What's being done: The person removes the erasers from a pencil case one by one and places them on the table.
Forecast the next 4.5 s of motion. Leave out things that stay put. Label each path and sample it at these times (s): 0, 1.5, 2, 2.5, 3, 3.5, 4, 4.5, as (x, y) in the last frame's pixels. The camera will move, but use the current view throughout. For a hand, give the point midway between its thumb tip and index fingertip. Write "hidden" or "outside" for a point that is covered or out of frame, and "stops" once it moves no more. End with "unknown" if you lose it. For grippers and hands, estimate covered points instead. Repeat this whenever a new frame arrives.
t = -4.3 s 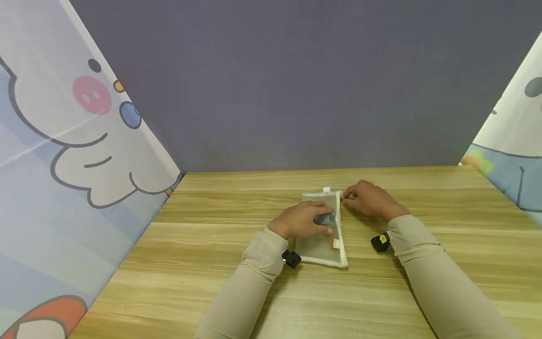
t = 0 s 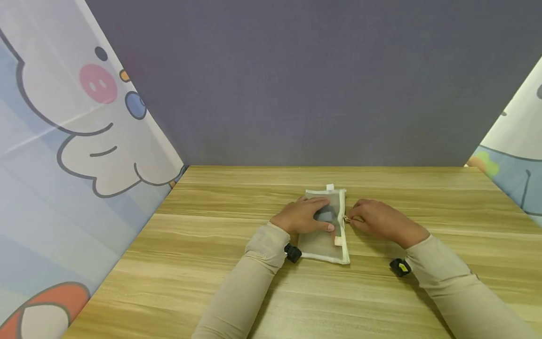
right hand: (352, 226) (355, 242) (358, 253) (357, 258) (360, 265) (359, 262) (354, 248) (351, 239)

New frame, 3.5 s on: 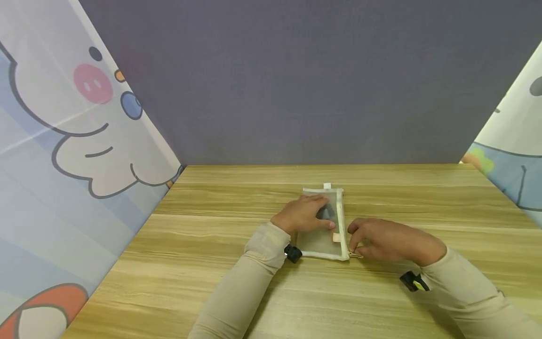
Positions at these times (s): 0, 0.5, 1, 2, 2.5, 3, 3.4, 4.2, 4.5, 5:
left hand: (334, 214) (339, 215) (349, 217) (354, 221) (349, 222) (345, 220) (341, 217) (328, 211) (327, 211) (326, 216)
right hand: (355, 259) (350, 245) (348, 237) stops

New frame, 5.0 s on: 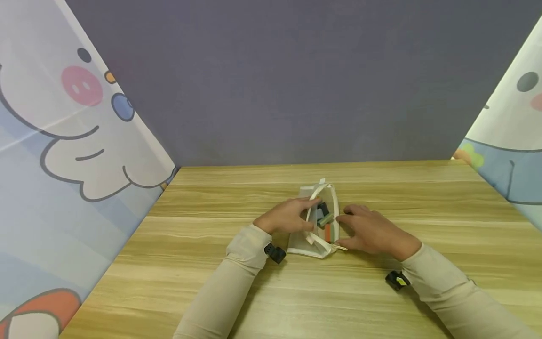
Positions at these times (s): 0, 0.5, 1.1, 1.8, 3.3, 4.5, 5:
orange and gray-green eraser: (329, 233) (329, 233) (330, 233) (330, 234) (337, 223) (359, 202) (365, 199)
right hand: (339, 234) (335, 236) (333, 238) (333, 240) (341, 226) (364, 207) (369, 204)

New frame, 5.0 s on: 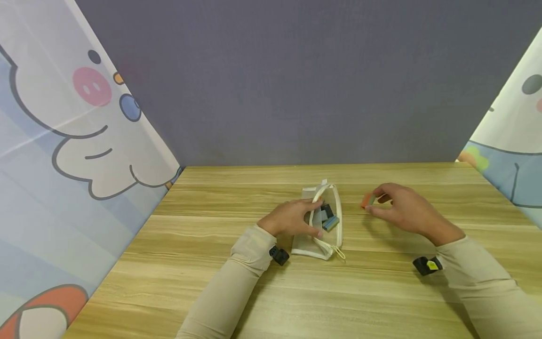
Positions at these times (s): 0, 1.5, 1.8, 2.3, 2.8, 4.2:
orange and gray-green eraser: (368, 201) (386, 199) (388, 199) (392, 203) (395, 204) (395, 209)
right hand: (372, 206) (391, 204) (394, 202) (398, 207) (401, 208) (393, 201)

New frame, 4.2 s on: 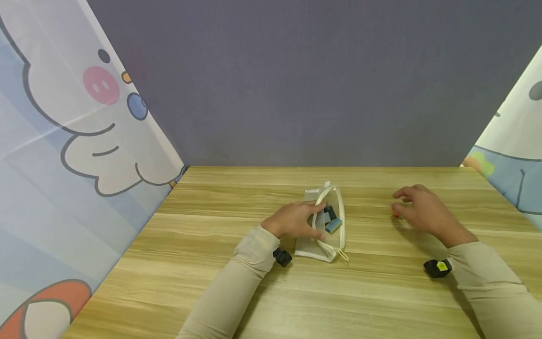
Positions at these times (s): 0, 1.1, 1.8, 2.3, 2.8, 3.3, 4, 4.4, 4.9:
right hand: (396, 204) (366, 215) (351, 220) (344, 222) (339, 226) (338, 230) stops

